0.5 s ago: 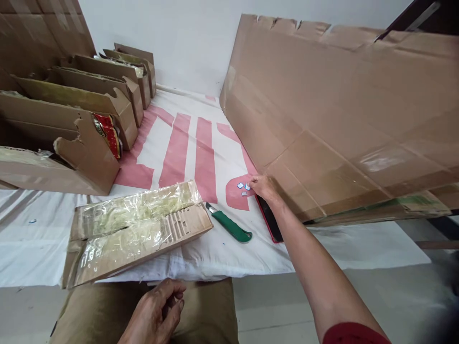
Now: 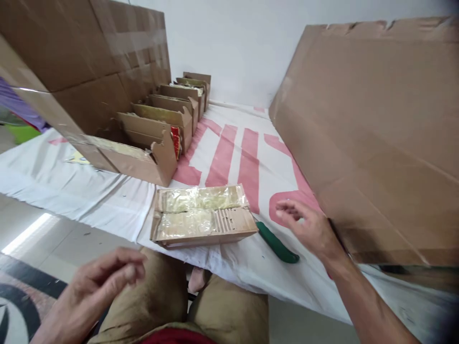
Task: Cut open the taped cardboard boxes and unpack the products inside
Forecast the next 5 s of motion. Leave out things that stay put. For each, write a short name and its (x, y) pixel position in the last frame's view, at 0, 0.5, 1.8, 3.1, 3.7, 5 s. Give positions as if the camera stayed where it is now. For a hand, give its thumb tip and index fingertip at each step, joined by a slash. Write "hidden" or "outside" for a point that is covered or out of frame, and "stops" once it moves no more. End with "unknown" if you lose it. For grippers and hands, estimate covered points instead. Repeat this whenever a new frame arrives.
taped cardboard box with ribbed torn patch: (203, 216) (202, 222) (191, 218) (201, 219) (203, 224) (197, 233)
green utility knife: (275, 243) (275, 243) (209, 205) hidden (273, 247) (282, 257)
left hand: (140, 275)/(144, 266) (161, 209)/(162, 195) (167, 194)/(176, 179) (165, 203)/(171, 181) (167, 208)/(176, 200) (168, 227)/(175, 225)
right hand: (278, 209)/(275, 205) (244, 263)/(241, 241) (208, 207)/(199, 201) unknown

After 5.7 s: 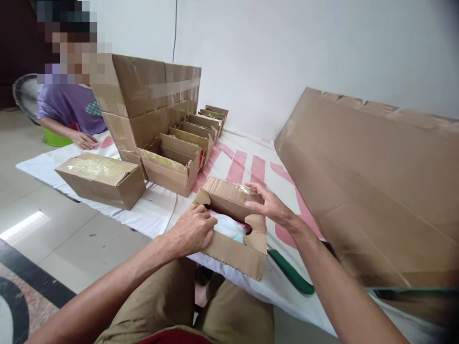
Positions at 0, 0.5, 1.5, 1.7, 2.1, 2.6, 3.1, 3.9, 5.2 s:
taped cardboard box with ribbed torn patch: (229, 227) (229, 228) (229, 233) (228, 233) (228, 228) (218, 228) (215, 228) (219, 230) (229, 229)
small scrap of clear tape: hidden hidden (255, 192) (267, 194) (344, 202) (367, 319) outside outside hidden
left hand: (211, 227)/(210, 232) (215, 205)/(224, 200) (228, 193)/(231, 197) (228, 195)/(230, 198) (225, 192)/(227, 195) (226, 197)/(223, 196) (224, 200)/(220, 197) (225, 204)/(222, 203) (229, 194)/(231, 201)
right hand: (245, 202)/(243, 186) (253, 187)/(246, 191) (250, 185)/(254, 195) (260, 181)/(258, 187) (346, 182)/(337, 196) (357, 307)/(361, 323) (405, 342)/(405, 341) outside (254, 191)/(250, 196)

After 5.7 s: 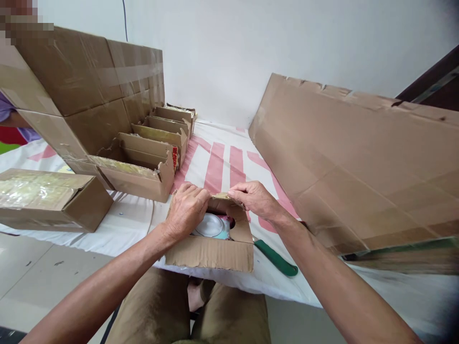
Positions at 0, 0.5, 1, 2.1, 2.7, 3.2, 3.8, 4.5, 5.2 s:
taped cardboard box with ribbed torn patch: (212, 234) (212, 233) (210, 236) (205, 233) (205, 228) (207, 227) (203, 231) (201, 229) (210, 229)
crumpled strip of yellowish tape: hidden hidden (233, 201) (213, 192) (191, 180) (200, 184) (204, 188) (181, 175) (186, 183)
left hand: (206, 195)/(206, 203) (204, 198)/(204, 204) (230, 205)/(232, 200) (208, 179)/(209, 183) (189, 167)/(188, 168) (204, 169)/(202, 164) (202, 188)/(206, 177) (176, 169)/(179, 169) (189, 167)/(176, 167)
right hand: (230, 193)/(232, 202) (231, 191)/(233, 203) (240, 206)/(238, 207) (246, 210)/(237, 212) (244, 210)/(233, 213) (219, 217)/(223, 202) (208, 209)/(207, 200) (215, 203)/(209, 201) (212, 204)/(208, 192)

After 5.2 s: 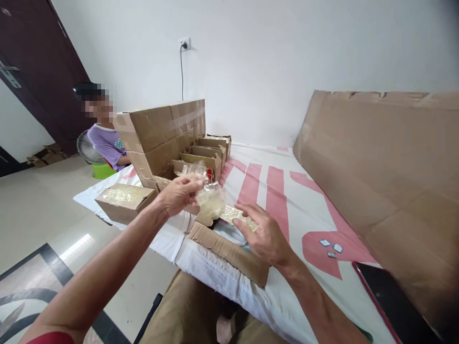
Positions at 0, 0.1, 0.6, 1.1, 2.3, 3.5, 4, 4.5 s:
crumpled strip of yellowish tape: (208, 196) (222, 213) (245, 255) (266, 295) outside hidden hidden hidden
left hand: (209, 184)/(202, 184) (221, 193)/(215, 194) (238, 238)/(241, 229) (238, 296)/(272, 282) outside/(314, 322) (173, 230)/(173, 227) unknown
right hand: (231, 217)/(230, 208) (236, 218)/(230, 206) (246, 254)/(253, 265) (280, 277)/(250, 286) outside/(329, 341) unknown

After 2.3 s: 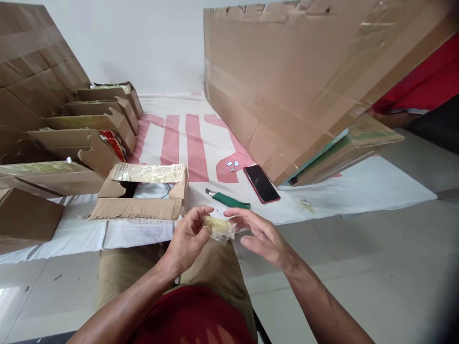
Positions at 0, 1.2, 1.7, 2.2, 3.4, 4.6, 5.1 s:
taped cardboard box with ribbed torn patch: (142, 193) (142, 193) (156, 193) (165, 193) (145, 187) (145, 192) (145, 191)
pack of wet wipes: (152, 190) (152, 190) (153, 188) (153, 187) (145, 187) (132, 175) (2, 149)
open cardboard box with taped flaps: (54, 167) (54, 167) hidden hidden (70, 140) stops
left hand: (216, 230)/(213, 213) (57, 217)/(67, 214) unknown

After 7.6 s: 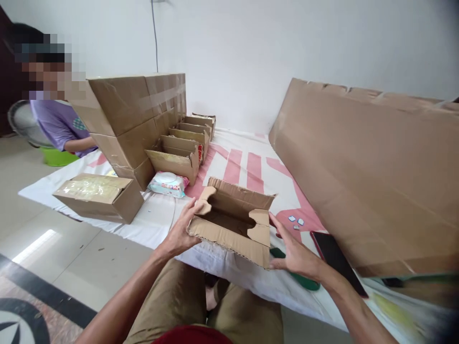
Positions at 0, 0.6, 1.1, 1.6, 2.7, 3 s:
taped cardboard box with ribbed torn patch: (231, 225) (215, 207) (170, 196) (167, 191) (174, 171) (174, 171)
left hand: (207, 236)/(204, 205) (190, 222)/(185, 202) (144, 202)/(134, 198) unknown
right hand: (264, 260)/(268, 212) (235, 218)/(244, 191) (187, 211)/(194, 189) (179, 203)/(187, 182) unknown

